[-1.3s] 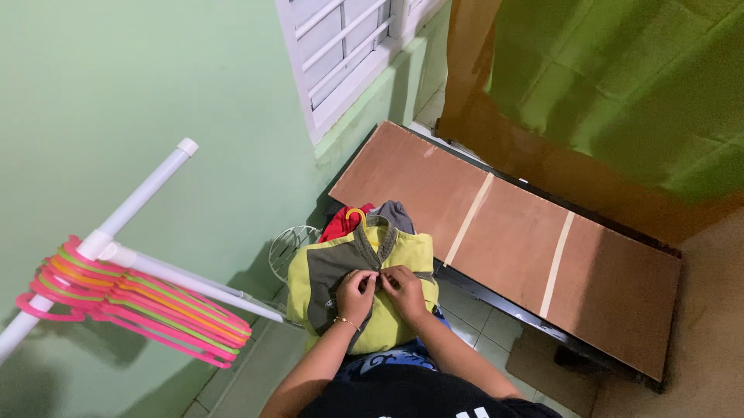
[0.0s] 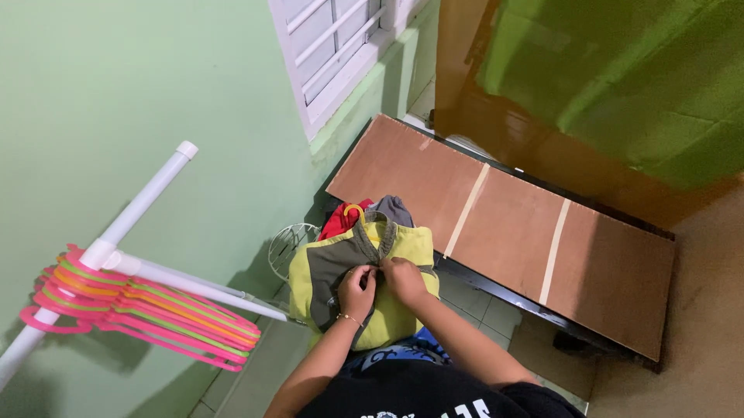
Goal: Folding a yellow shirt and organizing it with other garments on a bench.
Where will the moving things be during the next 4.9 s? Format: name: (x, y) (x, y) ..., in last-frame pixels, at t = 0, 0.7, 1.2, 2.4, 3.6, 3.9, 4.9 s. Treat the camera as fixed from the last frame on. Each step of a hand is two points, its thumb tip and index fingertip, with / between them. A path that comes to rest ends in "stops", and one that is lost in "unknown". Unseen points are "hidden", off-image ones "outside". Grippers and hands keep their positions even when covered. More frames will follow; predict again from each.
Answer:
yellow and grey shirt on a yellow hanger: (363, 280) (364, 281) (364, 282) (363, 280) (377, 272) (384, 271) (368, 271)
left hand: (374, 270)/(374, 269) (375, 271)/(373, 269) (375, 272)/(374, 271) (377, 271)/(376, 271) (370, 241)/(378, 240) (363, 211)/(372, 207) (384, 272)/(379, 268)
right hand: (384, 270)/(385, 267) (382, 271)/(382, 265) (384, 271)/(383, 263) (384, 279)/(387, 268) (404, 268)/(406, 261) (394, 238)/(397, 232) (396, 269)/(400, 269)

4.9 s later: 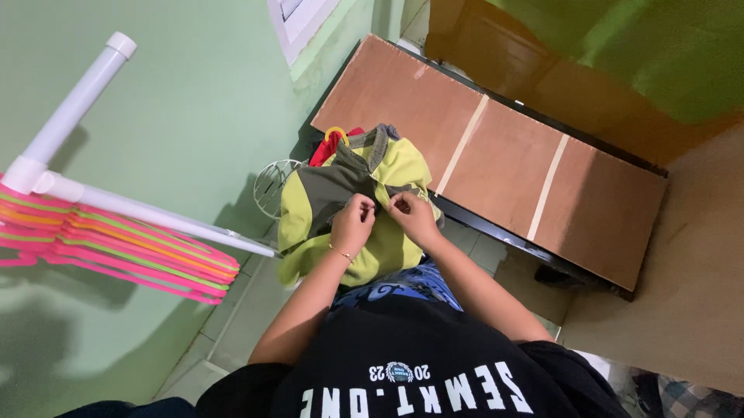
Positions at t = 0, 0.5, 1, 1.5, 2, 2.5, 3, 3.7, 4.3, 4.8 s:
right hand: (387, 206)/(391, 206) (386, 216)/(390, 210) (382, 219)/(388, 214) (384, 223)/(385, 217) stops

